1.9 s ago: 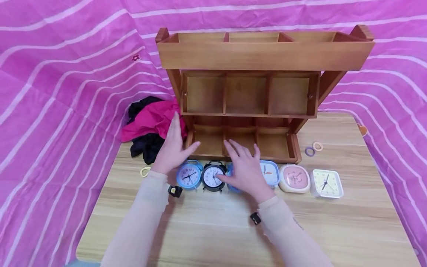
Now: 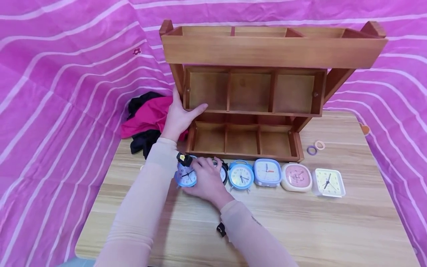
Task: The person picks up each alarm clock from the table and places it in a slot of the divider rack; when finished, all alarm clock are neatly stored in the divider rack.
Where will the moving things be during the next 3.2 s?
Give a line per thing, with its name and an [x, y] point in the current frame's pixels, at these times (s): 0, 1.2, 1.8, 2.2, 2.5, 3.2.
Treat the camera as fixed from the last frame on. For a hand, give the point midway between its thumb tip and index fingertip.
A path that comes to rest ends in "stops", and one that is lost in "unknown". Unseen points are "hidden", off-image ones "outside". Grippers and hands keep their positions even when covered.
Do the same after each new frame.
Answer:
small round blue alarm clock: [187, 176] [209, 137] [210, 138] stops
right hand: [183, 178] [204, 136] [205, 137] [205, 138] [204, 138] [211, 142]

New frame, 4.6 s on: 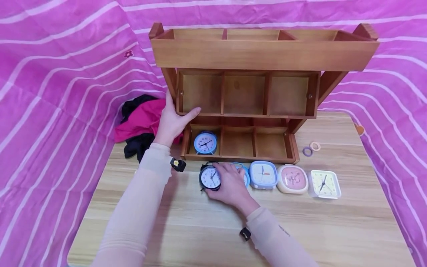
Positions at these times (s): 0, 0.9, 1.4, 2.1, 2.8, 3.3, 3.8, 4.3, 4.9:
round black alarm clock: [211, 177] [221, 160] [235, 144] stops
right hand: [206, 178] [216, 161] [231, 144] [233, 143] [233, 144] [233, 143] [239, 145] [232, 177] [231, 181]

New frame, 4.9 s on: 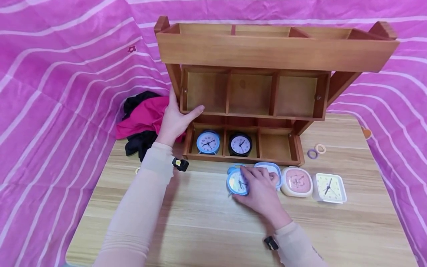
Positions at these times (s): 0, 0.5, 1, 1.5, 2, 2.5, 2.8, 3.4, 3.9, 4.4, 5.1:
blue twin-bell alarm clock: [239, 182] [240, 181] [246, 176] [267, 156] [276, 144] stops
square light blue alarm clock: [268, 176] [268, 176] [268, 176] [268, 176] [268, 176] [268, 176] [268, 176] [268, 176] [268, 176] [266, 176] [261, 183]
right hand: [234, 182] [235, 183] [242, 177] [265, 157] [274, 144] [273, 145] [273, 145] [273, 145] [273, 160] [263, 175] [257, 184]

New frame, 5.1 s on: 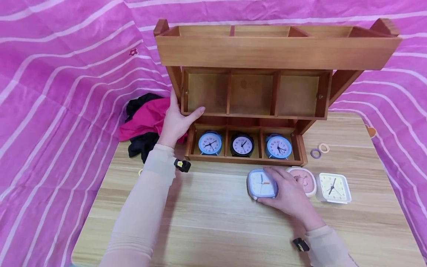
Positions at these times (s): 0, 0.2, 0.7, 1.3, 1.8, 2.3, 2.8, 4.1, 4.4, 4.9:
square light blue alarm clock: [262, 184] [262, 185] [257, 158] [229, 96] [211, 90] [205, 90] [205, 93] stops
right hand: [259, 185] [258, 186] [254, 160] [224, 97] [207, 87] [201, 88] [205, 92] [242, 126] [264, 149] [294, 176]

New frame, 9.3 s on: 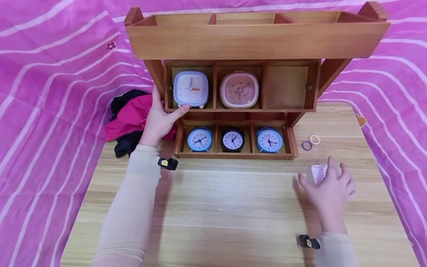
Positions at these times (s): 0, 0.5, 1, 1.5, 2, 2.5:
square white alarm clock: [324, 177] [325, 178] [323, 177] [331, 146] [309, 102] [291, 90]
right hand: [314, 167] [328, 180] [327, 178] [329, 145] [308, 100] [295, 87]

